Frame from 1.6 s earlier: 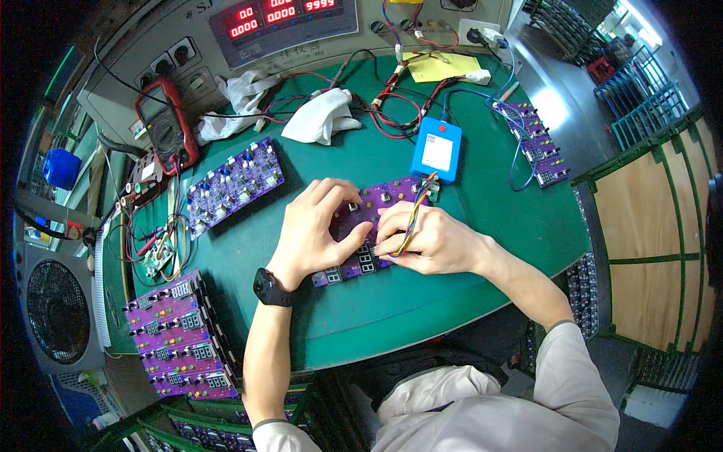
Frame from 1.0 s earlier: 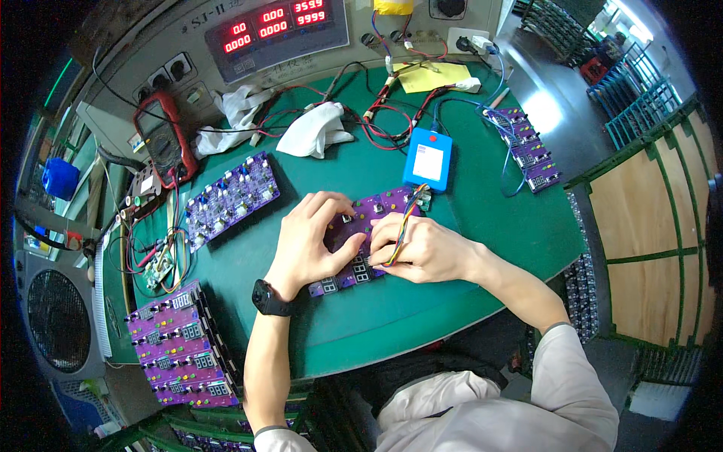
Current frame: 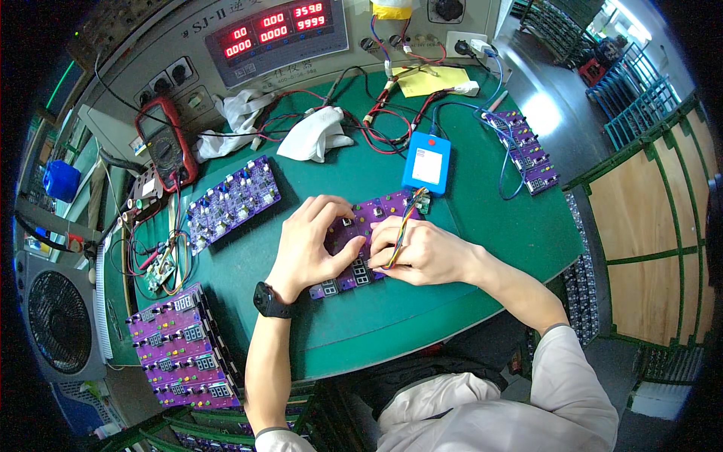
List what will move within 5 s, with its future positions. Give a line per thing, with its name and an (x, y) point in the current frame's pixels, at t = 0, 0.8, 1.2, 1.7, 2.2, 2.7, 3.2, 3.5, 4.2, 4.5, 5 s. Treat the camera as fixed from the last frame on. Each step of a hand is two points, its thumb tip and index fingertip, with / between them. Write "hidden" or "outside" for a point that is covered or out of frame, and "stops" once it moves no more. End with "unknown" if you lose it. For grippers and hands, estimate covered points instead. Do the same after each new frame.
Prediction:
multicolored programming cable with white connector: (402, 231) (403, 230) (403, 230) (402, 228) (417, 209) (422, 214) (400, 230) (397, 233) stops
left hand: (359, 240)/(347, 218) (360, 240)/(347, 218) (360, 241)/(348, 218) (360, 239)/(347, 216) (361, 243)/(349, 221) (360, 234)/(347, 214) (340, 216)/(339, 211) (342, 217)/(338, 213) (342, 224)/(336, 215) stops
right hand: (379, 276)/(376, 267) (380, 272)/(374, 265) (381, 276)/(378, 268) (379, 273)/(376, 264) (396, 238)/(389, 235) (394, 254)/(387, 243) (385, 272)/(381, 263) (382, 272)/(378, 264) (379, 276)/(374, 265) stops

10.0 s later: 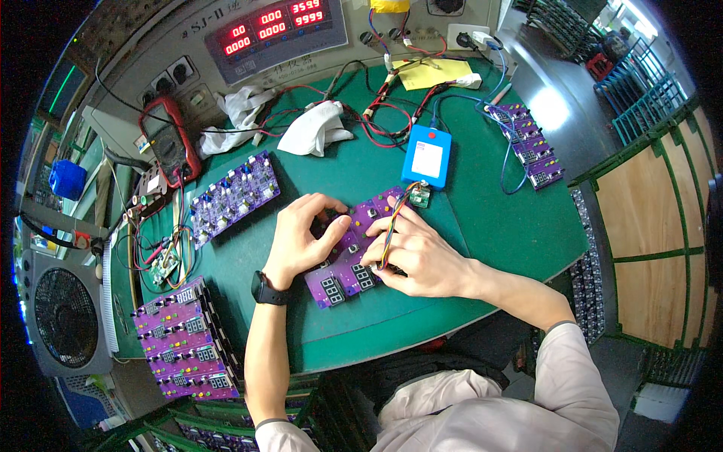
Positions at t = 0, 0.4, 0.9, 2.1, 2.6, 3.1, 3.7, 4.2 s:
multicolored programming cable with white connector: (392, 225) (391, 226) (390, 225) (390, 224) (391, 225) (384, 234) (384, 236) (377, 241)
right hand: (379, 273)/(369, 266) (376, 273)/(369, 262) (376, 272)/(369, 261) (379, 272)/(368, 263) (378, 273)/(371, 262) (363, 280)/(350, 273) (359, 284)/(350, 276) (354, 284)/(344, 276)

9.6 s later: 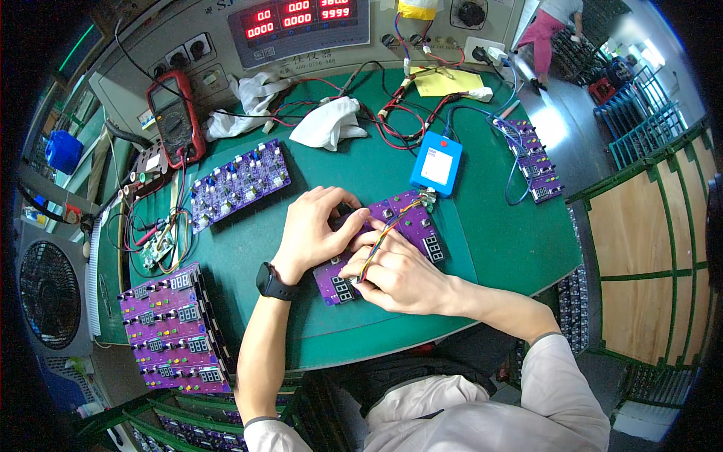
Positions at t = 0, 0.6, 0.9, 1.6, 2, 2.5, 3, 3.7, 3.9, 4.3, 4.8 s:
purple circuit board panel with digit displays: (377, 245) (378, 245) (378, 245) (379, 245) (378, 245) (378, 245) (380, 245) (388, 273) (403, 250) (398, 230) (401, 230)
multicolored programming cable with white connector: (382, 235) (383, 235) (383, 235) (388, 237) (387, 237) (387, 237) (385, 230) (373, 123) (313, 160) (345, 167) (404, 206)
blue programmer box with white label: (437, 164) (437, 164) (437, 164) (437, 164) (437, 164) (437, 164) (437, 164) (435, 175) (437, 158) (420, 159) (414, 157)
left hand: (365, 215)/(353, 210) (365, 215)/(353, 210) (366, 214)/(353, 210) (368, 214)/(354, 210) (367, 215)/(353, 210) (367, 215)/(353, 210) (364, 214)/(352, 210) (371, 313)/(373, 236) (382, 289)/(379, 209) (374, 273)/(367, 193) (378, 276)/(365, 190)

